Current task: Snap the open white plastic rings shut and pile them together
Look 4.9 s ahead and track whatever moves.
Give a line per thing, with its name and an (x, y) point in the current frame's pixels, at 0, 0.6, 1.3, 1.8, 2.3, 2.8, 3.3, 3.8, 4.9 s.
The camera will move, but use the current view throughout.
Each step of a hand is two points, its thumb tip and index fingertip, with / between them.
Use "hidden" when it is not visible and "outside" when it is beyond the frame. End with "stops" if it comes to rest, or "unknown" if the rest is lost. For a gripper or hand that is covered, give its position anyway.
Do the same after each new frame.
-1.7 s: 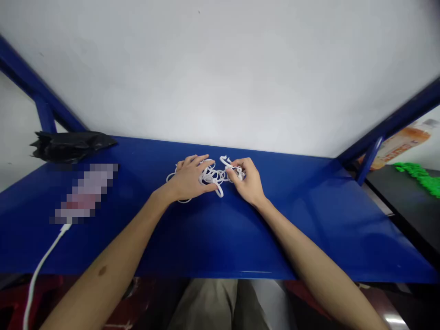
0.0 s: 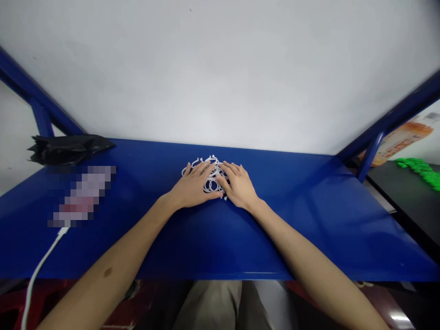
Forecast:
pile of open white plastic rings: (210, 177) (213, 179) (217, 180) (203, 181) (200, 181) stops
white plastic ring: hidden hidden (240, 190) (240, 190) (238, 190) (251, 181) (252, 187) (248, 194) (272, 181)
left hand: (221, 193)/(217, 165) (218, 187)/(215, 166) (209, 185)/(215, 163) (230, 197)/(234, 187) (227, 188)/(224, 186) (235, 183)/(241, 168) (241, 181)/(248, 182) (240, 181)/(252, 173) (252, 193)/(250, 195)
right hand: (217, 177)/(218, 165) (225, 171)/(231, 162) (252, 172)/(249, 168) (241, 199)/(239, 188) (240, 201)/(241, 195) (252, 190)/(255, 185) (256, 186)/(250, 182) (252, 194)/(250, 198) (253, 188)/(249, 184)

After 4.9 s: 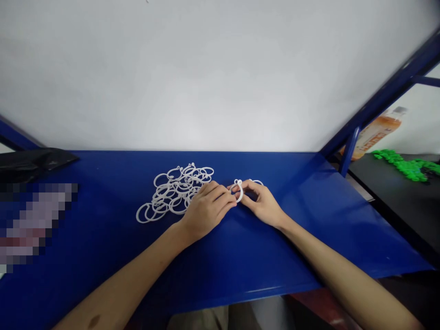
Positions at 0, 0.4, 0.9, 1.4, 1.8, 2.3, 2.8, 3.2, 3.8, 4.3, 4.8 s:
white plastic ring: (238, 191) (232, 194) (234, 185) (238, 192) (232, 205) (245, 189) (250, 184) (250, 184) (250, 184) (250, 184) hidden
white plastic ring: hidden (226, 198) (220, 188) (218, 186) (219, 185) (220, 186) (222, 188) (223, 190) (235, 202) (237, 202) (249, 183)
left hand: (235, 202)/(234, 204) (226, 196)/(227, 195) (213, 184)/(220, 177) (223, 189)/(228, 180) (229, 191)/(230, 195) (229, 195)/(231, 184) (229, 201)/(238, 196) (227, 190)/(227, 187) (229, 193)/(228, 190) (226, 196)/(221, 181) (213, 187)/(217, 186)
right hand: (236, 195)/(232, 191) (235, 193)/(230, 193) (238, 190)/(233, 189) (240, 191)/(236, 195) (236, 198)/(233, 199) (251, 183)/(242, 181) (258, 175)/(255, 172) (234, 205)/(231, 178) (239, 197)/(228, 195) (240, 196)/(228, 192) (254, 173)/(253, 176)

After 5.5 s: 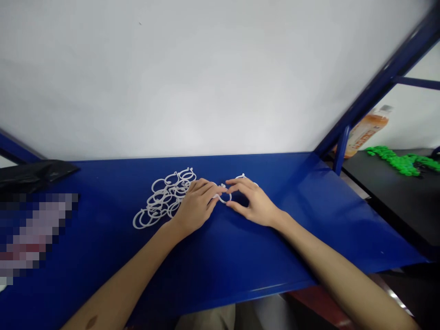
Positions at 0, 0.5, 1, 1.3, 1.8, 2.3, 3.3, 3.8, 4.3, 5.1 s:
white plastic ring: (224, 195) (226, 199) (225, 192) (226, 191) (232, 184) (239, 185) (227, 201) (247, 184) (243, 186) (243, 186)
white plastic ring: hidden hidden hidden hidden (218, 170) (218, 170) (218, 170) (218, 170) (221, 171) (236, 188)
white plastic ring: hidden hidden hidden (217, 196) (222, 190) (221, 193) (226, 202) stops
left hand: (217, 195)/(225, 192) (218, 197)/(230, 195) (221, 197)/(226, 191) (222, 198)/(224, 186) (220, 195)/(220, 195) (226, 200)/(222, 197) (217, 190)/(222, 196) (223, 190)/(222, 187) (220, 174)/(218, 176) (232, 200)/(236, 201)
right hand: (229, 204)/(227, 193) (227, 205)/(227, 202) (232, 195)/(227, 186) (231, 193)/(231, 192) (235, 185)/(238, 184) (237, 183)/(241, 182) (233, 196)/(233, 203) (253, 172)/(248, 172) (255, 175)/(252, 178) (239, 185)/(237, 185)

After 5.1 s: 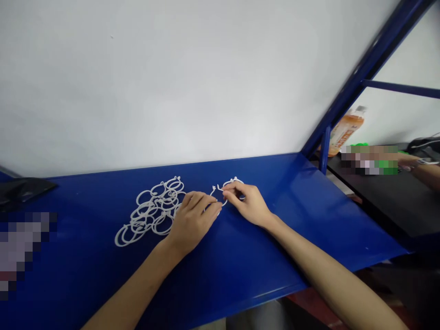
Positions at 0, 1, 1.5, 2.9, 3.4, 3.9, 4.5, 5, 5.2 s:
white plastic ring: (219, 196) (219, 198) (220, 187) (228, 177) stops
white plastic ring: (213, 210) (213, 210) (213, 210) (221, 204) (220, 216) (245, 172) (242, 177) stops
left hand: (218, 208)/(223, 208) (211, 197)/(210, 200) (215, 199)/(212, 202) (219, 203)/(217, 194) (210, 202)/(212, 208) (202, 201)/(199, 191) (204, 200)/(209, 198) (207, 206)/(209, 199) (209, 204)/(213, 200)
right hand: (224, 192)/(223, 192) (222, 200)/(217, 190) (226, 194)/(222, 192) (222, 199)/(219, 200) (221, 209)/(214, 214) (245, 177)/(244, 177) (251, 182)/(244, 180) (247, 176)/(242, 175) (228, 193)/(221, 188)

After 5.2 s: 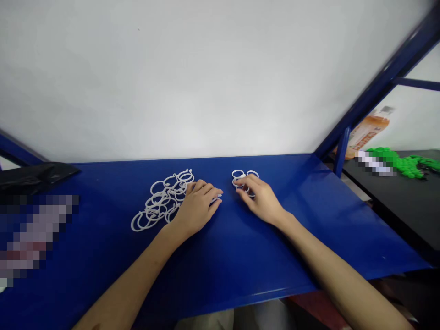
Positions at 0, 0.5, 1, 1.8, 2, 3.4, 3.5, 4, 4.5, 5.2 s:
white plastic ring: hidden (229, 198) (233, 200) (231, 190) (230, 192) (228, 196) (227, 196) (226, 208) (247, 174) (260, 186)
white plastic ring: hidden (229, 211) (234, 211) (214, 187) (213, 188) (212, 203) (212, 203) hidden hidden (217, 205)
left hand: (220, 199)/(224, 195) (224, 201)/(229, 184) (228, 208)/(234, 188) (209, 184)/(214, 176) (209, 185)/(215, 180) (221, 190)/(221, 193) (222, 191)/(221, 194) (222, 195)/(223, 198) (223, 203)/(227, 196) (218, 207)/(222, 205)
right hand: (240, 190)/(233, 184) (233, 194)/(227, 193) (234, 195)/(228, 193) (236, 192)/(232, 192) (234, 194)/(230, 192) (227, 207)/(224, 189) (229, 207)/(223, 194) (233, 202)/(230, 204) (247, 184)/(247, 185) (254, 191)/(258, 187)

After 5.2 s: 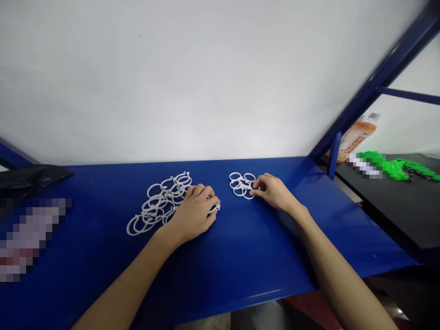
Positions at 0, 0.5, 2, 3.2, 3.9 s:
white plastic ring: (214, 207) (221, 204) (230, 195) (229, 208) (231, 199)
left hand: (215, 209)/(219, 207) (227, 210)/(226, 199) (212, 206)/(232, 194) (225, 198)/(226, 200) (225, 196)/(220, 199)
right hand: (251, 192)/(255, 189) (242, 185)/(247, 187) (232, 197)/(232, 196) (232, 201)/(226, 201) (236, 195)/(231, 189)

